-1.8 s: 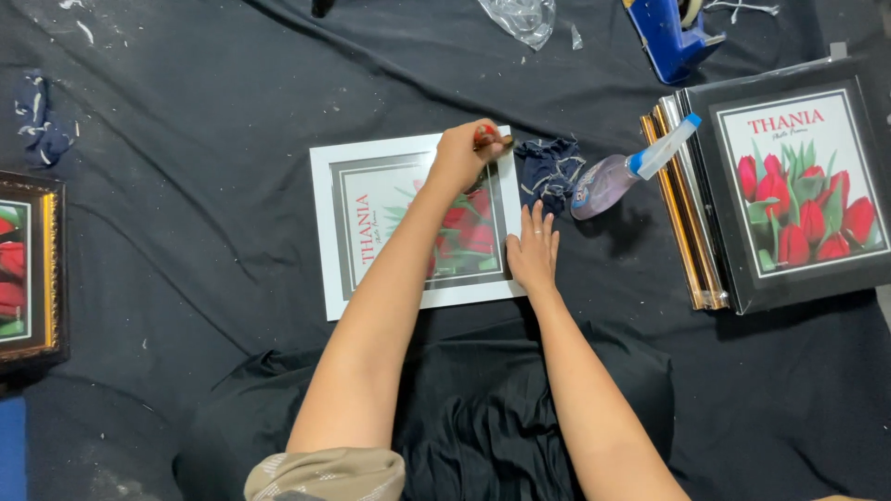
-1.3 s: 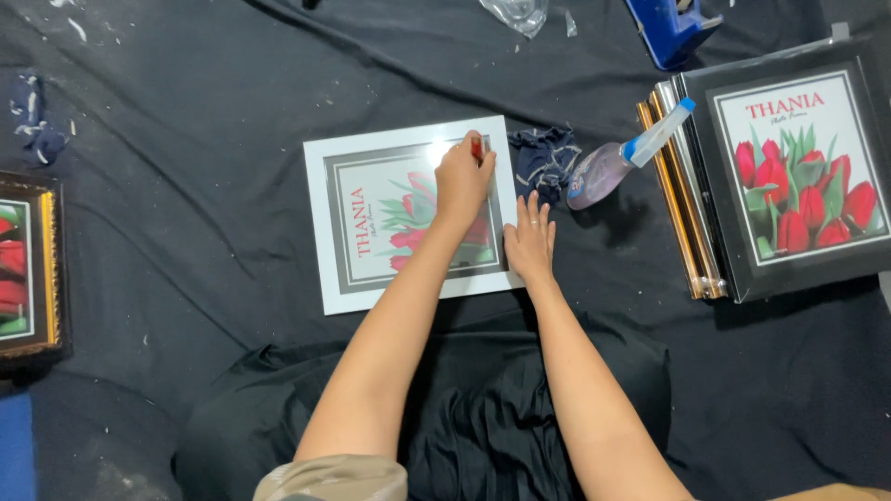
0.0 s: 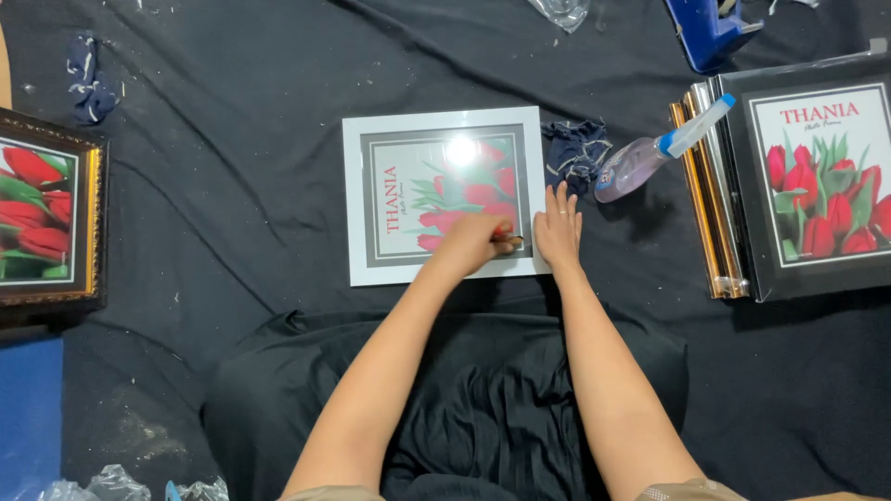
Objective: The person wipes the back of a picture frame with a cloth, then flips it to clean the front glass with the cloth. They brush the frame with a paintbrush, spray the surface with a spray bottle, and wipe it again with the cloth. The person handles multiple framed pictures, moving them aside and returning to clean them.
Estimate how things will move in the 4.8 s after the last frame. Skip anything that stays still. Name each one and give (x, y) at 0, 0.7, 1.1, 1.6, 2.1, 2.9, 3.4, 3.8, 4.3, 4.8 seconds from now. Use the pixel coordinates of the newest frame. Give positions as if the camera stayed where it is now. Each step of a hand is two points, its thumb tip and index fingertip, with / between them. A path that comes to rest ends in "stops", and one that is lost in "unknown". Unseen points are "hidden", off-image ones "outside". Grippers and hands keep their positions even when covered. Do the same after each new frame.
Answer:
paintbrush with red-tipped wooden handle: (504, 237) (485, 239) (374, 188) (378, 144) (376, 107) (341, 138) (407, 288) (406, 298) (431, 347) (577, 289)
left hand: (511, 250)/(508, 235) (494, 232)/(485, 232) (384, 196)/(383, 191) (386, 158)/(386, 152) (386, 115)/(381, 115) (339, 136)/(329, 137) (417, 303)/(425, 302) (413, 281)/(413, 273) (451, 326)/(448, 313) (394, 302)/(382, 284)
right hand: (540, 214)/(548, 187) (540, 214)/(549, 188) (536, 214)/(547, 189) (535, 216)/(550, 189) (533, 217)/(551, 189) (530, 219)/(551, 188) (536, 212)/(552, 184) (489, 265)/(493, 229) (452, 328)/(441, 300) (568, 240)/(591, 234)

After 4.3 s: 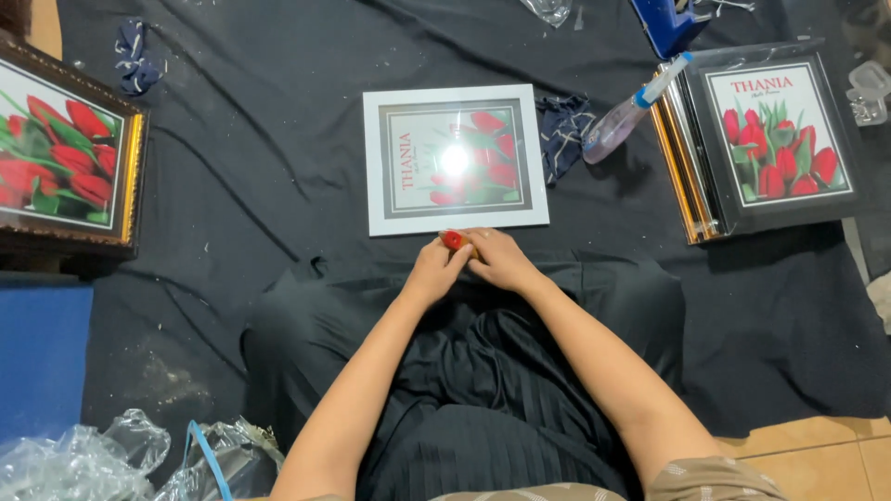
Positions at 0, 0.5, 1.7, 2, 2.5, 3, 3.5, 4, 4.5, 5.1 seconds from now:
paintbrush with red-tipped wooden handle: (458, 245) (575, 201) (566, 215) stops
clear spray bottle with blue nozzle: (624, 118) (624, 118) (599, 139) (520, 232) (461, 243) (494, 254) (567, 175) (559, 190) (625, 137) (625, 136)
left hand: (469, 247)/(464, 243) (416, 233)/(404, 221) (400, 215)/(397, 209) (399, 219)/(395, 214) (402, 219)/(401, 216) (405, 219)/(405, 216) (405, 217)/(404, 215) (402, 218)/(398, 217) (408, 220)/(384, 211) (410, 224)/(387, 216)
right hand: (467, 261)/(455, 239) (564, 194)/(583, 192) (608, 93)/(613, 86) (500, 172)/(514, 183) (420, 188)/(435, 188) (478, 196)/(488, 198) (579, 114)/(591, 120) (548, 124)/(556, 128) (614, 148)/(647, 139) (573, 144)/(573, 142)

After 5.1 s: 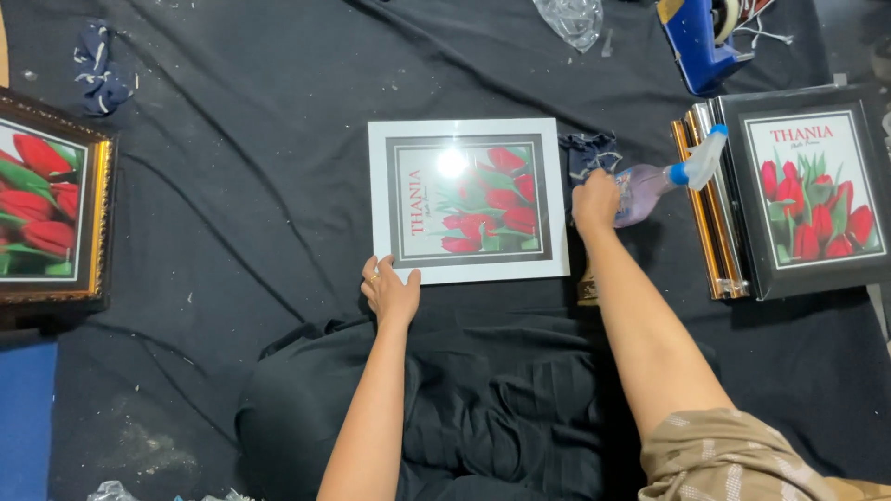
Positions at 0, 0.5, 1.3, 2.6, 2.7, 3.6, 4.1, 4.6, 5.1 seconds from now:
navy cloth with white lines: (590, 159) (581, 226) (461, 323) (520, 250) (543, 247) (517, 217) (502, 191) (541, 207) (514, 223)
left hand: (417, 274)/(391, 262) (432, 266)/(421, 247) (480, 296)/(468, 292) (388, 277)/(372, 259) (387, 276)/(373, 259) (376, 231)/(350, 214) (374, 230)/(352, 208) (381, 239)/(370, 223) (381, 249)/(354, 235)
right hand: (594, 186)/(594, 183) (598, 213)/(592, 206) (477, 299)/(474, 284) (522, 261)/(514, 250) (545, 258)/(544, 249) (514, 237)/(512, 224) (510, 213)/(503, 203) (555, 224)/(557, 210) (497, 238)/(501, 240)

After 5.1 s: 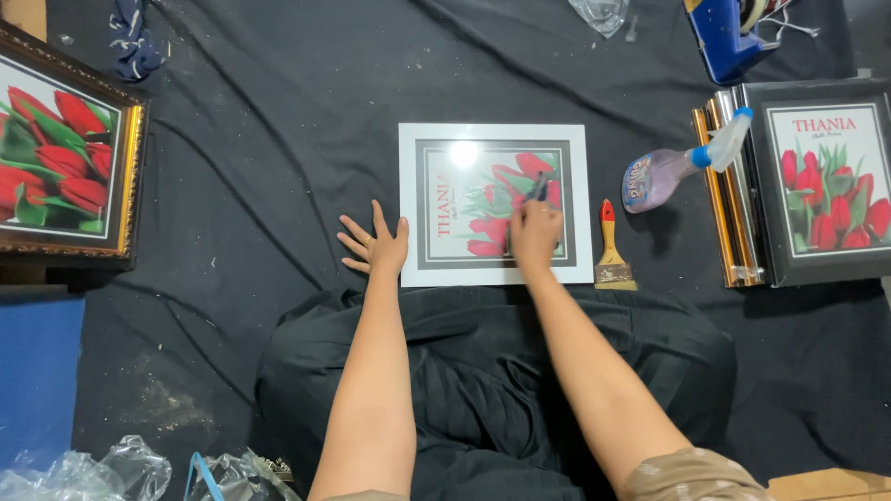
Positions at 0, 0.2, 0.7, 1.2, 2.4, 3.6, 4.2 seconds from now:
navy cloth with white lines: (539, 193) (485, 218) (515, 186) (535, 183) (480, 245) (493, 171) (456, 148)
right hand: (518, 214)/(522, 216) (463, 227)/(457, 208) (521, 214)/(514, 188) (538, 197)/(528, 183) (491, 256)/(480, 252) (496, 182)/(488, 179) (466, 156)/(455, 156)

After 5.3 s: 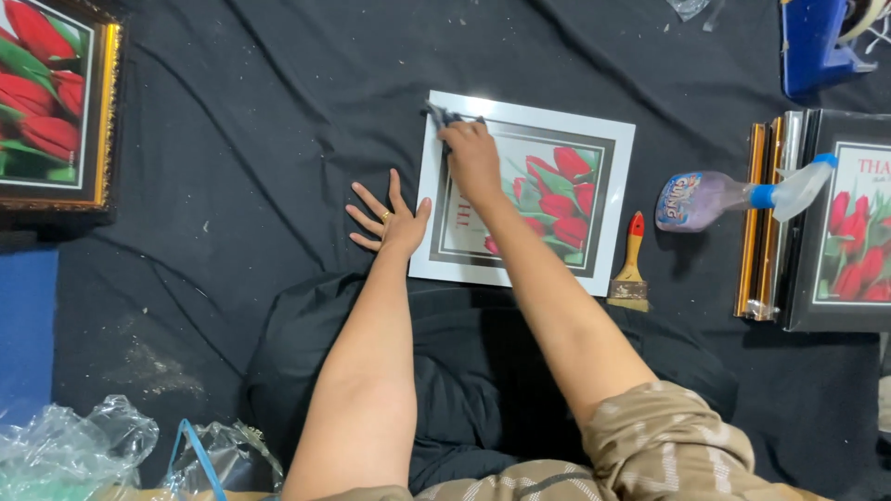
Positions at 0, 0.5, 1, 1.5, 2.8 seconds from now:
navy cloth with white lines: (448, 122) (604, 137) (585, 250) (602, 135) (509, 197)
right hand: (457, 152)/(440, 136) (603, 166)/(604, 145) (579, 272)/(584, 255) (602, 154)/(601, 135) (521, 209)/(504, 201)

